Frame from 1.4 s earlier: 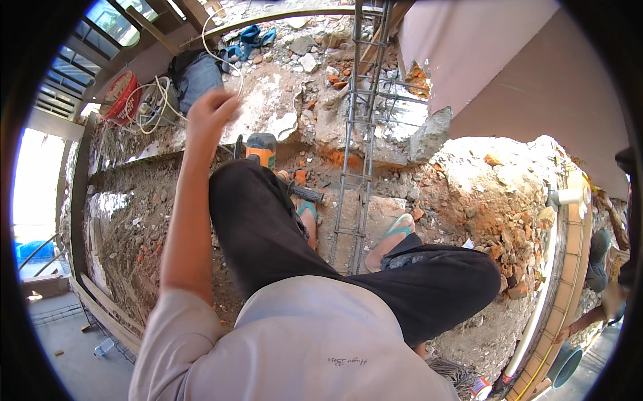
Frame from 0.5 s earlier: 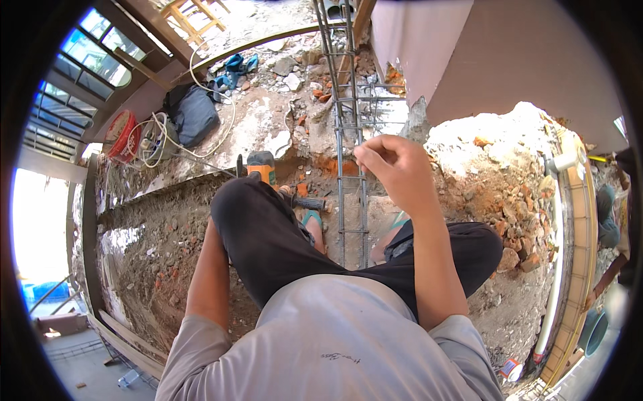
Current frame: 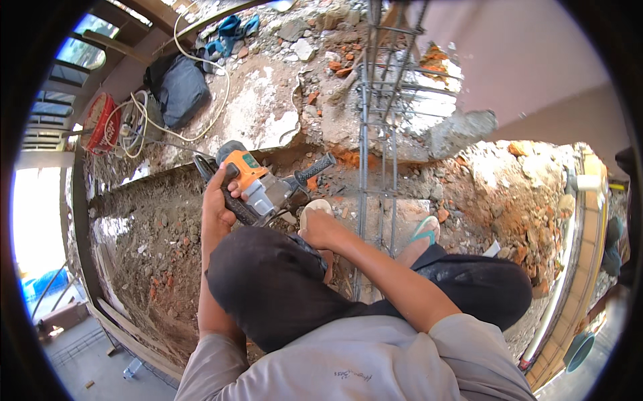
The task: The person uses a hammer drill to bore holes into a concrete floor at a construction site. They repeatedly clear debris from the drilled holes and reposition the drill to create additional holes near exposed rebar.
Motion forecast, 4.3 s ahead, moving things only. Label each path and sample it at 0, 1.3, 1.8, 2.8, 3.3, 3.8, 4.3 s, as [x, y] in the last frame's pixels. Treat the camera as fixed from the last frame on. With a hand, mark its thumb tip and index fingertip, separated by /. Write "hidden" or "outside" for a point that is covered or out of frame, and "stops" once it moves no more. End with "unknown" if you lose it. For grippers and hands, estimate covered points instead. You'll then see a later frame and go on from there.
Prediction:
orange and grey hammer drill: [251, 186] [236, 177] [254, 185] [280, 176] [278, 177] [280, 158] [298, 172]
left hand: [221, 163]/[234, 172] [204, 206]/[215, 184] [242, 216]/[240, 207] [256, 206]/[256, 198] [255, 203]/[256, 194] [261, 166]/[261, 162] [287, 189]/[287, 184]
right hand: [302, 232]/[311, 216] [286, 142]/[298, 151] [355, 129]/[372, 96] [363, 143]/[378, 110] stops

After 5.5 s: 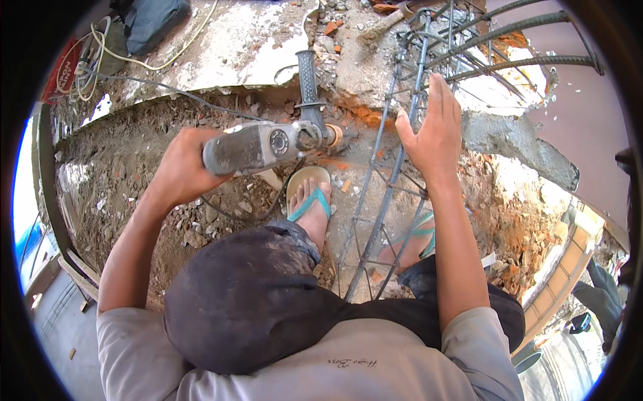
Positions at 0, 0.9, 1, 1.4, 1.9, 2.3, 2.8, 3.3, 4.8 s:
orange and grey hammer drill: [269, 146] [287, 151] [283, 144] [273, 125] [292, 122] [245, 167] [242, 162] [285, 143] [283, 160]
left hand: [234, 169]/[230, 157] [250, 178]/[250, 163] [248, 171]/[251, 156] [249, 143]/[252, 129] [258, 133]/[260, 119] [215, 192]/[214, 178] [199, 180]/[192, 161] [248, 150]/[255, 136] [261, 168]/[260, 157]

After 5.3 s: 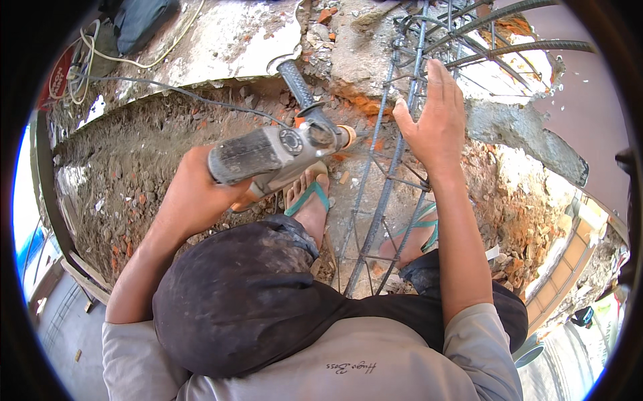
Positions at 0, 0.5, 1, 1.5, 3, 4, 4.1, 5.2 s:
orange and grey hammer drill: [278, 155] [282, 147] [291, 155] [264, 124] [279, 156] [254, 179] [255, 184] [269, 157]
left hand: [250, 178]/[247, 162] [257, 155]/[262, 140] [268, 173]/[267, 159] [238, 119]/[237, 120] [249, 173]/[249, 151] [222, 199]/[220, 188] [226, 210]/[223, 199] [236, 186]/[235, 167]

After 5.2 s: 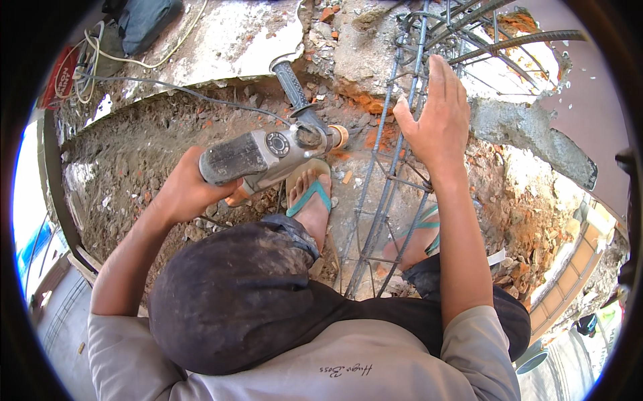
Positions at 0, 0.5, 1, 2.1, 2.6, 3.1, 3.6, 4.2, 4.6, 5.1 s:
orange and grey hammer drill: [269, 156] [270, 134] [248, 145] [251, 172] [231, 166] [268, 142] [236, 168] [263, 156] [224, 187] [246, 162]
left hand: [236, 185]/[236, 166] [243, 159]/[246, 140] [216, 192]/[214, 170] [237, 226]/[223, 210] [204, 223]/[190, 208] [234, 182]/[228, 170] [218, 228]/[202, 212] [248, 210]/[229, 198] [204, 235]/[193, 226] [226, 214]/[212, 206]
right hand: [404, 100]/[436, 58] [405, 101]/[437, 59] [404, 101]/[437, 59] [266, 72]/[278, 75] [243, 65]/[255, 73] [309, 52]/[311, 67] [262, 69]/[268, 81] [299, 58]/[303, 73] [240, 90]/[245, 97] [270, 67]/[275, 80]

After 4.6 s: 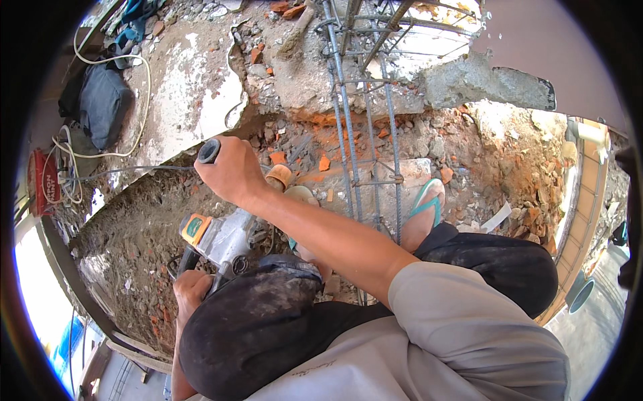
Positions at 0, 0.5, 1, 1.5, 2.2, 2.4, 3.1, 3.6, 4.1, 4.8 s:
orange and grey hammer drill: [223, 243] [233, 215] [241, 214] [248, 225] [252, 206] [262, 206] [236, 202] [237, 223] [265, 201] [202, 218]
left hand: [221, 288]/[209, 283] [233, 264]/[218, 261] [238, 265]/[221, 259] [243, 273]/[233, 267] [247, 247]/[239, 242] [261, 255]/[246, 244] [240, 248]/[226, 243] [238, 280]/[222, 269] [266, 249]/[255, 231] [190, 254]/[178, 248]
right hand: [204, 157]/[211, 161] [220, 128]/[230, 137] [233, 129]/[241, 135] [228, 144]/[238, 148] [242, 112]/[252, 118] [253, 115]/[261, 125] [239, 109]/[246, 113] [224, 129]/[231, 138] [253, 112]/[265, 115] [252, 135]/[261, 124]

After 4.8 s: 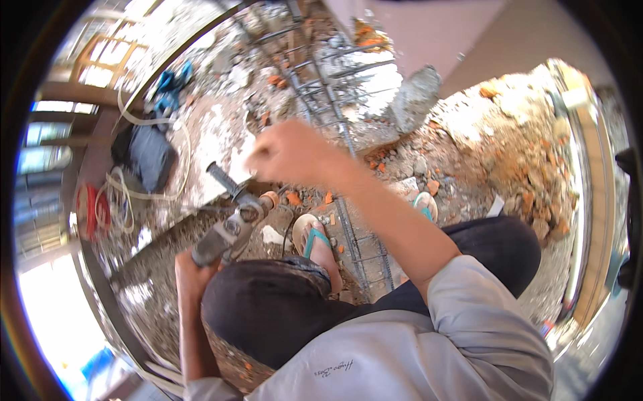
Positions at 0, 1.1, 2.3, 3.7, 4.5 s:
orange and grey hammer drill: [231, 231] [252, 217] [251, 211] stops
left hand: [220, 254]/[212, 251] [243, 221]/[235, 223] [237, 223]/[230, 225] stops
right hand: [251, 165]/[260, 162] [387, 177]/[375, 175] [362, 190]/[346, 193] [403, 177]/[407, 175] [338, 190]/[326, 187]

